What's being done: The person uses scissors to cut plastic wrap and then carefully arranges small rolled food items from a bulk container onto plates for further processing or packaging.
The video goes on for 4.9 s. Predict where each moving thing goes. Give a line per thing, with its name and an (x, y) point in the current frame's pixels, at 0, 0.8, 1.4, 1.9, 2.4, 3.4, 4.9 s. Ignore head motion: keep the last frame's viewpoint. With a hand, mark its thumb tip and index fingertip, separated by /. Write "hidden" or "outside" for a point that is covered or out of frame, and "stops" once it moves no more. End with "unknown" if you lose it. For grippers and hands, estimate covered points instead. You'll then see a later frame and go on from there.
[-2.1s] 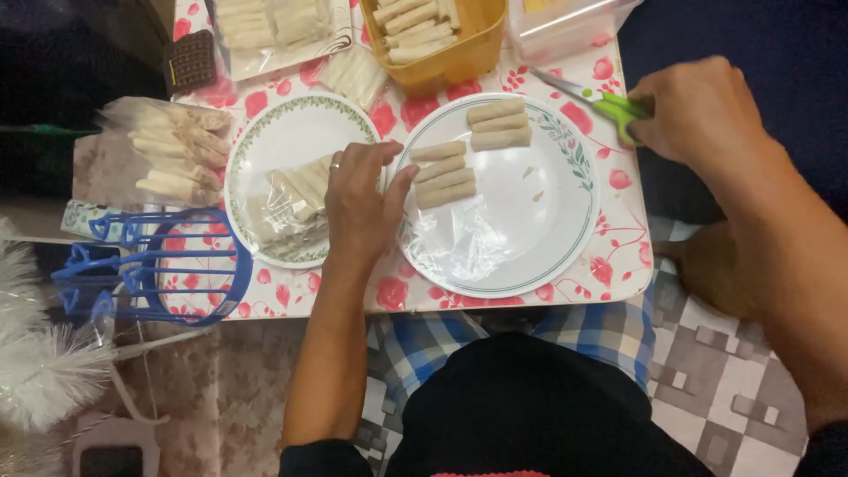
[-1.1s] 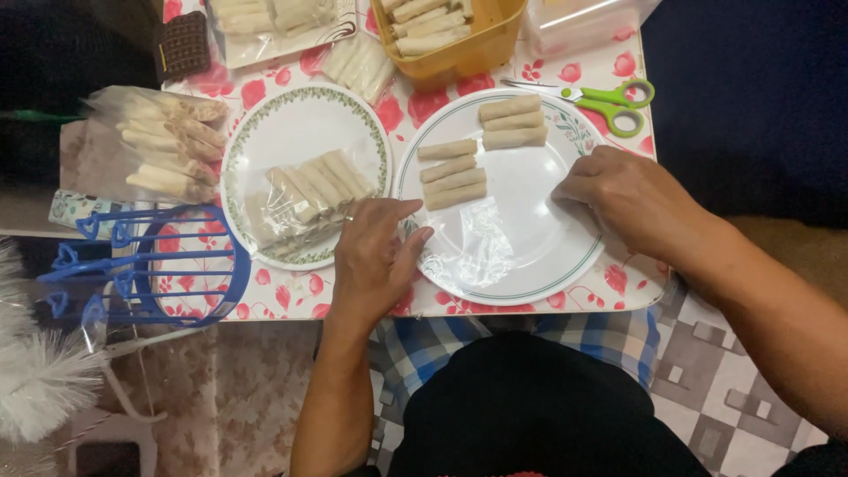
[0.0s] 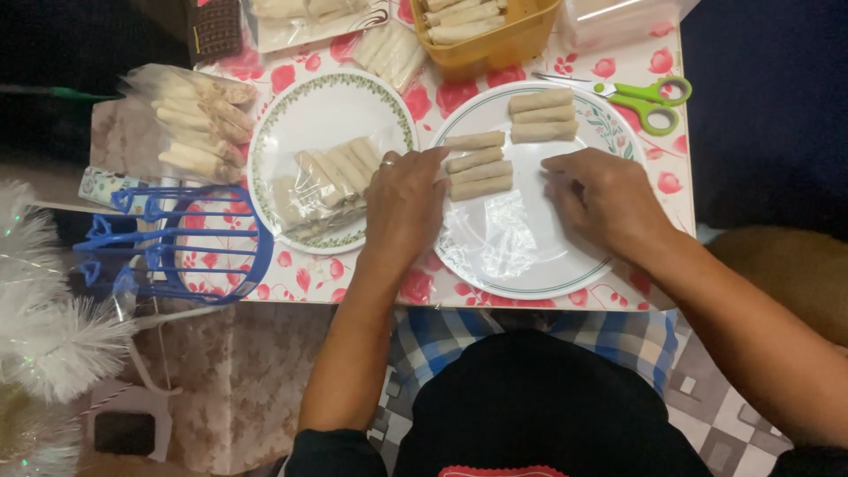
left hand: (443, 183)/(447, 153) (455, 201)/(446, 145) (455, 190)/(451, 146) (461, 192)/(451, 147) (459, 199)/(445, 148) (440, 199)/(428, 179) (443, 189)/(443, 168)
right hand: (555, 182)/(545, 164) (511, 188)/(509, 142) (505, 183)/(509, 133) (510, 185)/(517, 132) (524, 193)/(532, 132) (574, 187)/(576, 168) (557, 178)/(550, 139)

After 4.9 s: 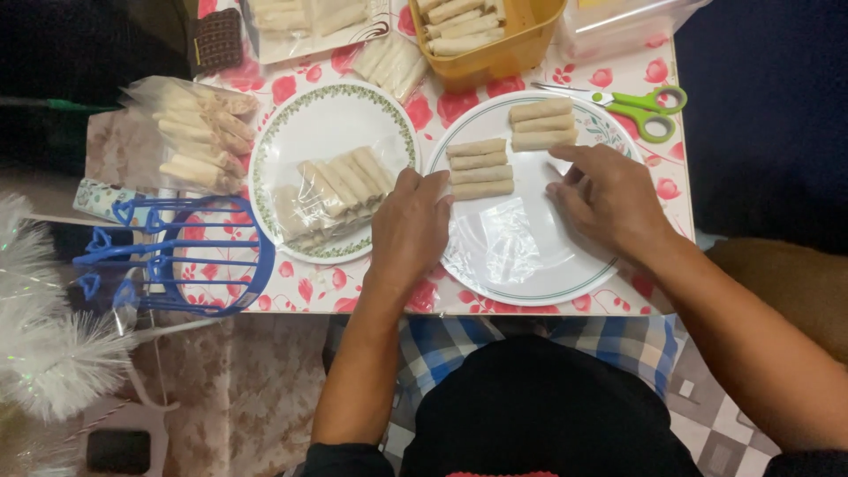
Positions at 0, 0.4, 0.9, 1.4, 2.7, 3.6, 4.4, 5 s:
pale spring roll: (541, 110) (541, 110) (541, 110) (540, 110) (514, 108) (474, 136) stops
left hand: (446, 198)/(445, 177) (447, 202)/(443, 175) (446, 197)/(441, 168) (439, 184)/(436, 158) (423, 178)/(419, 152) (431, 166)/(427, 138) stops
right hand: (559, 186)/(551, 148) (589, 158)/(592, 117) (576, 111)/(572, 85) (579, 122)/(577, 94) (539, 107)/(539, 102) (526, 100)/(520, 85) (577, 121)/(565, 108) (564, 124)/(561, 109)

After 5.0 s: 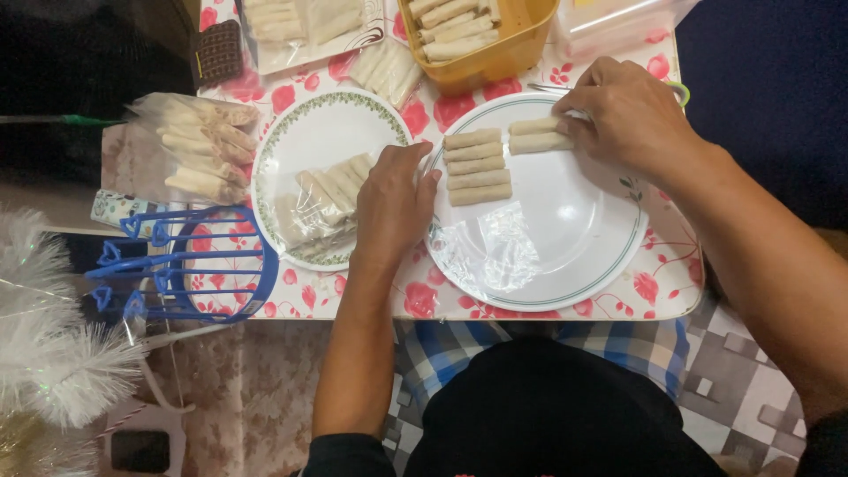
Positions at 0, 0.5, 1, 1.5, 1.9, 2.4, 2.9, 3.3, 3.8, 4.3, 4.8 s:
pale spring roll: (538, 126) (536, 126) (526, 113) (470, 126) stops
left hand: (431, 173)/(427, 146) (429, 174)/(424, 144) (426, 174)/(419, 145) (419, 162)/(413, 134) (431, 152)/(429, 129) (429, 152)/(439, 133) (418, 155)/(423, 134) (418, 172)/(419, 144) (412, 193)/(411, 164) (456, 209)/(448, 177) (460, 212)/(443, 186)
right hand: (562, 124)/(560, 109) (549, 127)/(551, 115) (542, 112)/(542, 109) (482, 122)/(480, 114) (517, 91)/(502, 79) (512, 108)/(496, 115) (556, 98)/(529, 82) (570, 162)/(562, 117) (558, 146)/(559, 130) (565, 151)/(564, 131) (522, 200)/(521, 169)

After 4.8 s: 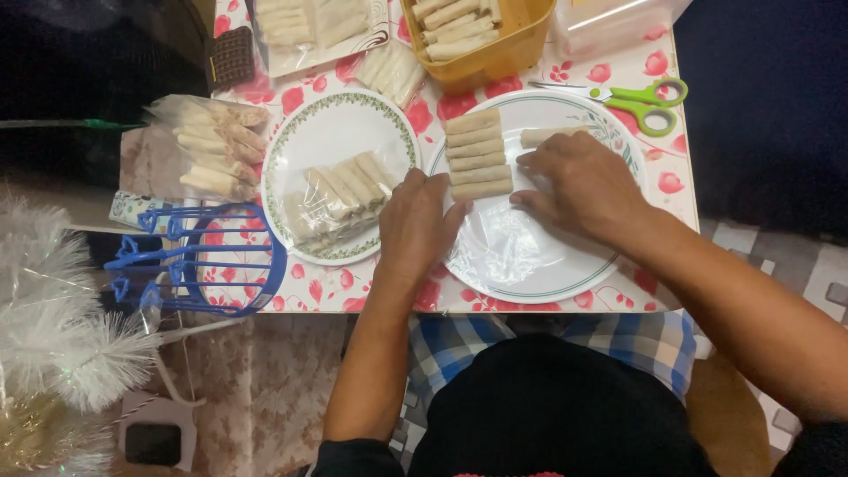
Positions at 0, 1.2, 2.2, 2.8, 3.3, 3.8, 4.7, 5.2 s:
pale spring roll: (480, 176) (487, 183) (554, 153) stops
pale spring roll: (481, 189) (484, 197) (553, 171) stops
left hand: (461, 206)/(445, 181) (466, 209)/(455, 186) (515, 205)/(507, 180) (531, 179)/(521, 173) (531, 180)/(521, 169) (525, 180)/(515, 171) (457, 260)/(445, 249) (439, 252)/(426, 237)
right hand: (521, 194)/(520, 164) (502, 199)/(508, 173) (581, 166)/(591, 146) (581, 160)/(600, 127) (589, 174)/(598, 134) (594, 168)/(603, 128) (598, 71)/(615, 33) outside

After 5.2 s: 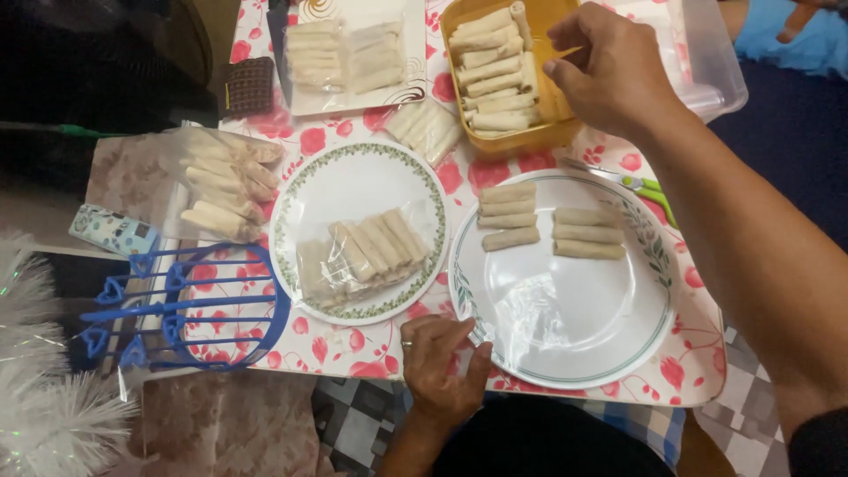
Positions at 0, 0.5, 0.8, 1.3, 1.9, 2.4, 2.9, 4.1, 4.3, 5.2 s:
pale spring roll: (510, 238) (510, 238) (510, 238) (510, 238) (510, 238) (510, 238) (510, 238) (510, 238) (510, 238) (513, 255)
pale spring roll: hidden hidden hidden (478, 38) (500, 164) (506, 240) (514, 239) stops
left hand: (488, 344)/(472, 324) (485, 336)/(471, 321) (483, 335)/(469, 320) (482, 334)/(467, 319) (483, 333)/(467, 316) (494, 337)/(479, 319) (498, 327)/(486, 308) (491, 302)/(489, 278) (495, 304)/(491, 278) (521, 276)/(524, 263)
right hand: (552, 64)/(555, 42) (517, 41)/(517, 14) (502, 46)/(499, 37) (503, 49)/(502, 48) (526, 162)/(532, 167) (528, 253)/(525, 248) (571, 289)/(584, 246) (606, 315)/(615, 278) (605, 314)/(616, 279) (613, 313)/(619, 285)

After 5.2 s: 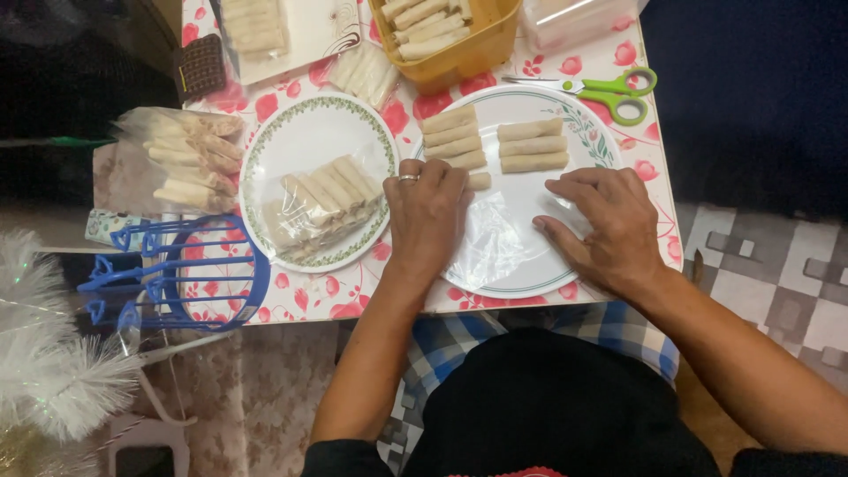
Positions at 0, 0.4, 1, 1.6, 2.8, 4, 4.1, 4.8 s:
pale spring roll: (468, 183) (468, 190) (491, 234) (493, 247) (492, 250) (489, 257) (489, 256) (483, 238)
left hand: (463, 195)/(462, 181) (462, 200)/(465, 186) (496, 244)/(497, 224) (503, 258)/(504, 238) (494, 268)/(499, 240) (500, 270)/(504, 253) (500, 269)/(504, 252) (493, 249)/(501, 235)
right hand: (548, 212)/(549, 183) (544, 215)/(541, 187) (520, 245)/(523, 221) (503, 246)/(500, 242) (502, 263)/(502, 229) (500, 266)/(498, 255) (502, 269)/(501, 255) (630, 136)/(632, 112)

